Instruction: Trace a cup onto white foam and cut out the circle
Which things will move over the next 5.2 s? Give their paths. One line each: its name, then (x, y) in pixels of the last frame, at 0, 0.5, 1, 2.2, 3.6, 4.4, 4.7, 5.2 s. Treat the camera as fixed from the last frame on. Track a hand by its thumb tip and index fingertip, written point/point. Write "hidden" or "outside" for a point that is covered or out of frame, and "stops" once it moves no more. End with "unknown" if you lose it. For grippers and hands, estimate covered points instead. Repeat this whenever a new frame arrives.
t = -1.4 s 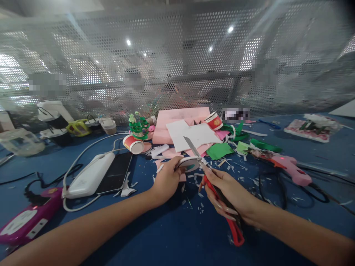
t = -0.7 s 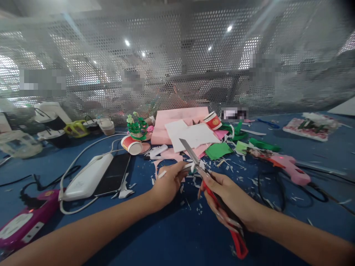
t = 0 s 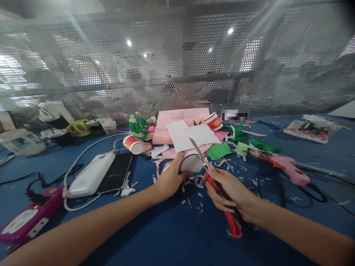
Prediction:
white foam circle with dark rim: (191, 163) (186, 162) (187, 164) (185, 162) (186, 159) (188, 164) stops
left hand: (189, 172)/(189, 155) (182, 168)/(186, 157) (183, 168)/(187, 162) (182, 167)/(187, 160) (182, 165)/(184, 160) (181, 170)/(188, 168) (182, 171)/(189, 170) (182, 170)/(184, 160)
right hand: (205, 165)/(205, 179) (205, 167)/(204, 183) (205, 168)/(204, 185) (203, 170)/(202, 187) (205, 167)/(203, 183) (203, 169)/(205, 184) (203, 170)/(205, 184) (202, 169)/(202, 185)

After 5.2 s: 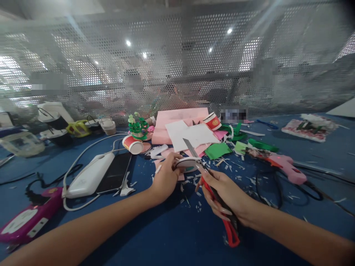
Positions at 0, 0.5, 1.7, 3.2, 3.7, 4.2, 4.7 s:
left hand: (180, 169)/(182, 160) (180, 165)/(181, 156) (186, 170)/(188, 170) (186, 170)/(187, 168) (183, 167)/(187, 159) (183, 168)/(186, 161) (180, 167)/(183, 163)

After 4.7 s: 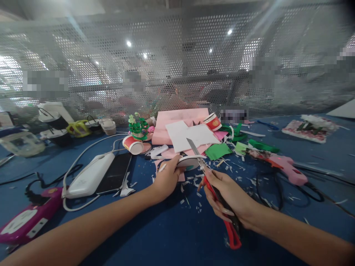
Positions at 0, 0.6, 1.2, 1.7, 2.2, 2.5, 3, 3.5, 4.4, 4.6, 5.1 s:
red and black scissors: (213, 191) (212, 191) (212, 194) (217, 184) (215, 188) (214, 189) (213, 189) (213, 191) stops

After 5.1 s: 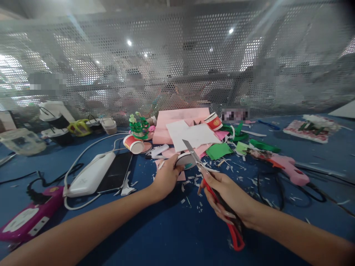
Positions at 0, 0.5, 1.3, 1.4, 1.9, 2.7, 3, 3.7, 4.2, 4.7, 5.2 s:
left hand: (181, 166)/(184, 162) (186, 170)/(189, 170) (183, 164)/(185, 163) (183, 165)/(185, 164) (183, 168)/(188, 165) (183, 168)/(188, 166) (182, 165)/(186, 166) (186, 169)/(187, 160) (183, 163)/(182, 161) (184, 166)/(181, 167) (184, 169)/(183, 170)

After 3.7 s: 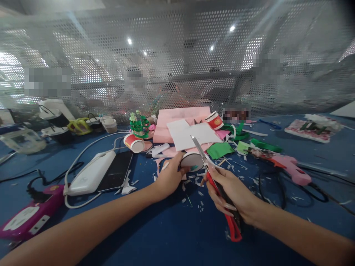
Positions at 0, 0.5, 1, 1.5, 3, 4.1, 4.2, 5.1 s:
red and black scissors: (216, 185) (216, 188) (216, 188) (216, 190) (216, 190) (215, 195) (216, 190) (216, 193)
left hand: (187, 168)/(188, 159) (184, 162)/(183, 160) (185, 165)/(182, 166) (185, 168)/(184, 169) (185, 165)/(185, 163) (187, 167)/(187, 169) (186, 166)/(186, 165) (184, 166)/(186, 166)
right hand: (207, 166)/(206, 180) (207, 166)/(205, 183) (206, 167)/(205, 183) (206, 167)/(205, 184) (207, 167)/(205, 183) (204, 170)/(203, 187) stops

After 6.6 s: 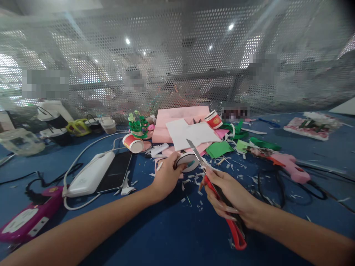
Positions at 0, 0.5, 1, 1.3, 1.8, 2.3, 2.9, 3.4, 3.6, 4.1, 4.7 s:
red and black scissors: (215, 191) (215, 190) (218, 186) (218, 187) (217, 190) (218, 187) (215, 183) (212, 184) (213, 182) (217, 180) (218, 180)
left hand: (184, 165)/(184, 164) (189, 170)/(188, 160) (185, 165)/(186, 156) (186, 166)/(187, 157) (185, 165)/(185, 157) (186, 166)/(187, 160) (189, 169)/(187, 156) stops
right hand: (204, 167)/(203, 184) (204, 167)/(204, 184) (206, 164)/(206, 179) (207, 165)/(206, 181) (205, 166)/(204, 183) (206, 165)/(205, 180) (205, 163)/(204, 181) (203, 164)/(202, 182) (205, 162)/(204, 179) (208, 159)/(209, 176) (208, 160)/(210, 180)

